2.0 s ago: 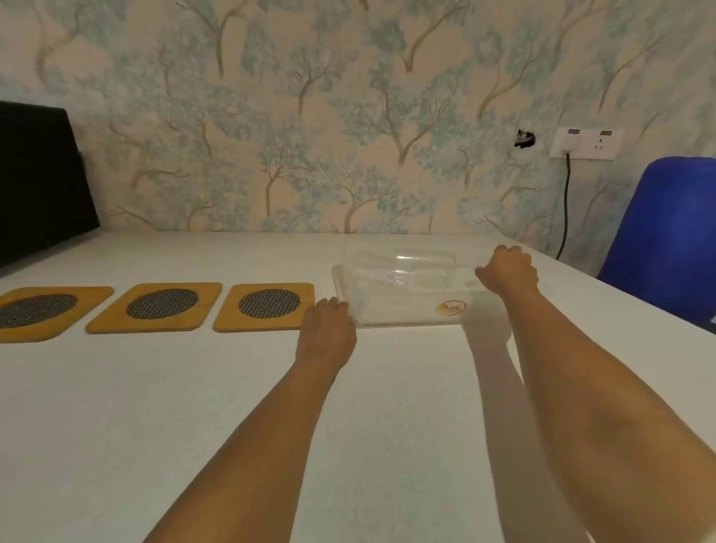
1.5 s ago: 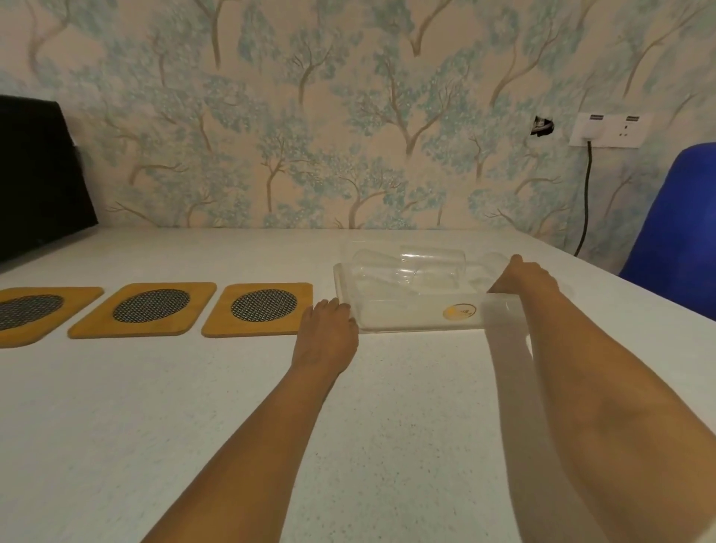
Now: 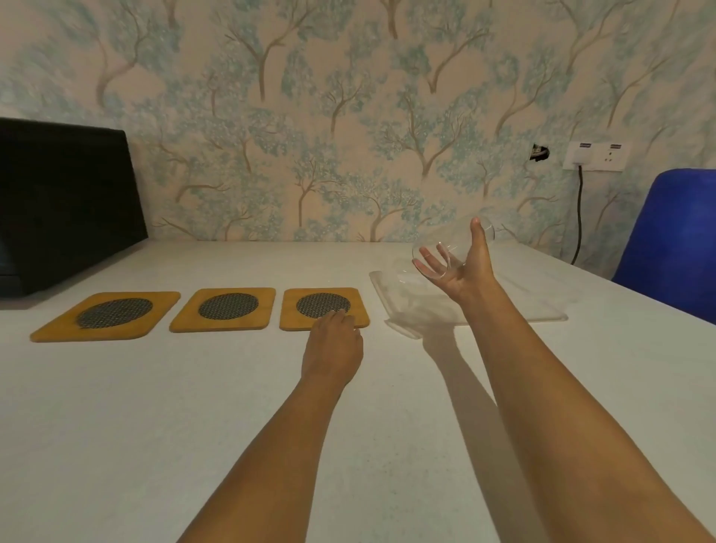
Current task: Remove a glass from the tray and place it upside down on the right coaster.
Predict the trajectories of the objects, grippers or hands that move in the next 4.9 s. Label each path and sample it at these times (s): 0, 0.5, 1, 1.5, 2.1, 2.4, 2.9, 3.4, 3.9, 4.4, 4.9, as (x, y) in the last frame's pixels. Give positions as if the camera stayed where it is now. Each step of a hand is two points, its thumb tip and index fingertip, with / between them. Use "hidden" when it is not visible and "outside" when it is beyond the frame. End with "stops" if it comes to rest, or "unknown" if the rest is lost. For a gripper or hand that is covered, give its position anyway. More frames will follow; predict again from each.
clear drinking glass: (450, 246) (382, 249) (346, 255) (336, 262) (326, 271) stops
left hand: (354, 326)/(350, 312) (314, 333)/(311, 313) (314, 332)/(312, 317) (313, 331)/(307, 313) (315, 333)/(305, 311) (315, 332)/(306, 311) (315, 333)/(306, 311) (316, 333)/(306, 311) (316, 333)/(307, 310) (343, 338)/(342, 312) (389, 321)/(381, 304)
right hand: (468, 213)/(441, 240) (378, 229)/(406, 239) (325, 222)/(358, 217) (315, 249)/(350, 228) (300, 252)/(342, 238) (295, 254)/(338, 241) (298, 253)/(340, 244) (308, 263)/(344, 242) (312, 269)/(350, 242) (422, 275)/(431, 260) (476, 269)/(480, 247)

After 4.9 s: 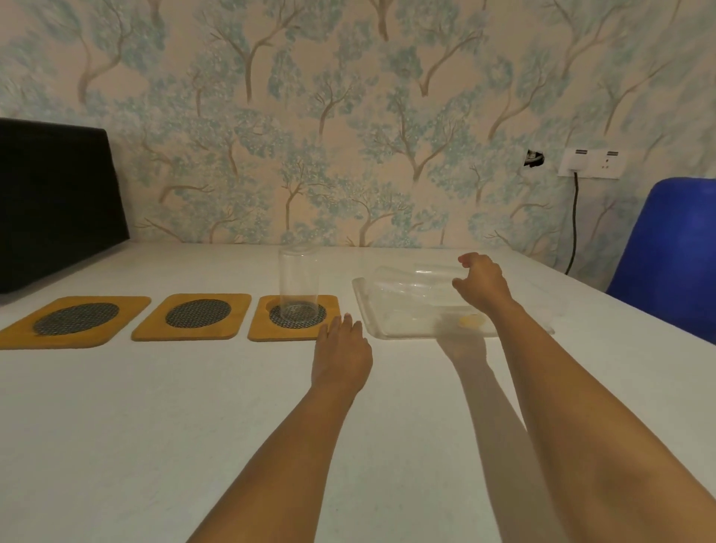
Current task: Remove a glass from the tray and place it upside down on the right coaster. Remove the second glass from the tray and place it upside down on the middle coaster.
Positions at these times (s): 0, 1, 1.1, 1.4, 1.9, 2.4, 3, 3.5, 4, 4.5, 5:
clear drinking glass: (441, 277) (444, 274) (443, 268) (461, 256) (464, 247) (425, 253) (349, 268) (338, 293) (252, 270) (201, 278) (181, 264)
left hand: (362, 334)/(356, 314) (364, 324)/(355, 309) (364, 325)/(355, 310) (364, 325)/(356, 315) (360, 331)/(357, 323) (337, 346)/(334, 326) (306, 329)/(301, 270) (326, 316)/(322, 255) (282, 283)/(234, 268) (236, 273)/(192, 260) (216, 265)/(161, 247)
right hand: (457, 279)/(463, 257) (440, 299)/(443, 266) (439, 291)/(449, 259) (441, 271)/(464, 228) (444, 234)/(495, 225) (428, 216)/(436, 248) (328, 275)/(359, 256) (328, 273)/(333, 284) (330, 307)/(341, 300) (332, 327)/(345, 320) (331, 328)/(345, 321)

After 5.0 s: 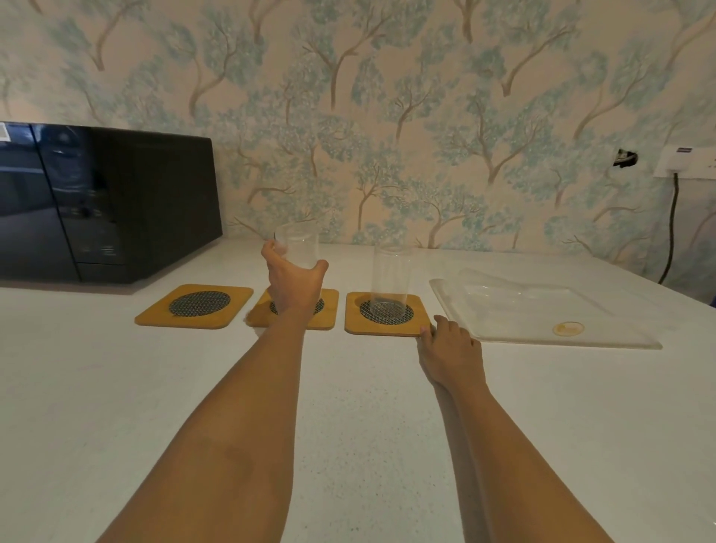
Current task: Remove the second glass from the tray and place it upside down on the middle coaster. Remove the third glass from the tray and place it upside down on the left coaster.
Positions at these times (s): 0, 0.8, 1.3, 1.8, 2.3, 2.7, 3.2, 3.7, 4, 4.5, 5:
clear drinking glass: (298, 260) (297, 271) (298, 274) stops
clear drinking glass: (492, 289) (492, 289) (492, 289) (492, 289) (492, 289) (492, 289) (492, 289) (492, 289) (492, 289) (491, 285) (532, 252)
left hand: (323, 262)/(277, 244) (316, 262)/(273, 244) (319, 267)/(275, 250) (322, 273)/(271, 254) (315, 291)/(274, 264) (319, 292)/(269, 265) (382, 309)/(372, 280) (451, 329)/(441, 308) stops
right hand: (426, 326)/(435, 320) (424, 328)/(434, 322) (423, 329)/(432, 323) (423, 330)/(433, 323) (423, 328)/(433, 321) (424, 328)/(433, 322) (465, 306)/(460, 298) (498, 289)/(511, 267) (488, 307)/(510, 276) (487, 305)/(513, 280) (527, 234)/(551, 245)

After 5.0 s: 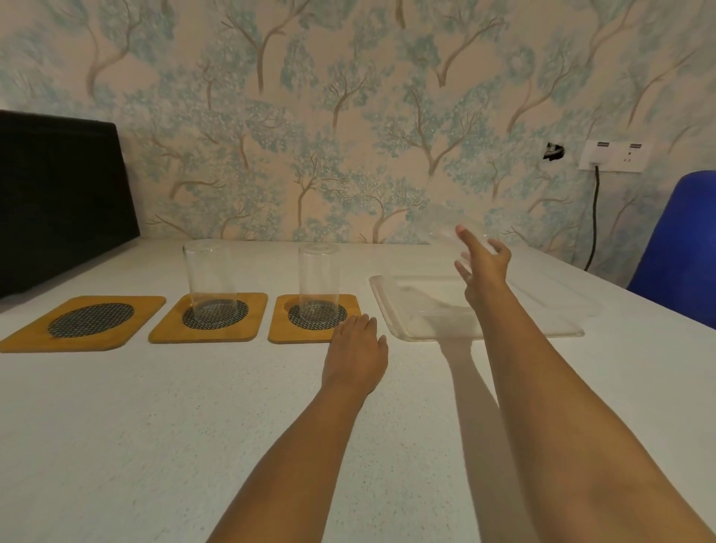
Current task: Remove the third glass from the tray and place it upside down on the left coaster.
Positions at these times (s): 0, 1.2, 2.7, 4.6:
clear drinking glass: (461, 246) (308, 246) (118, 266) (49, 287)
left hand: (382, 331)/(371, 310) (266, 359)/(260, 328) (131, 361)/(133, 350) (100, 356)/(116, 349)
right hand: (456, 227)/(481, 238) (297, 252)/(346, 228) (104, 230)/(170, 222) (28, 281)/(101, 234)

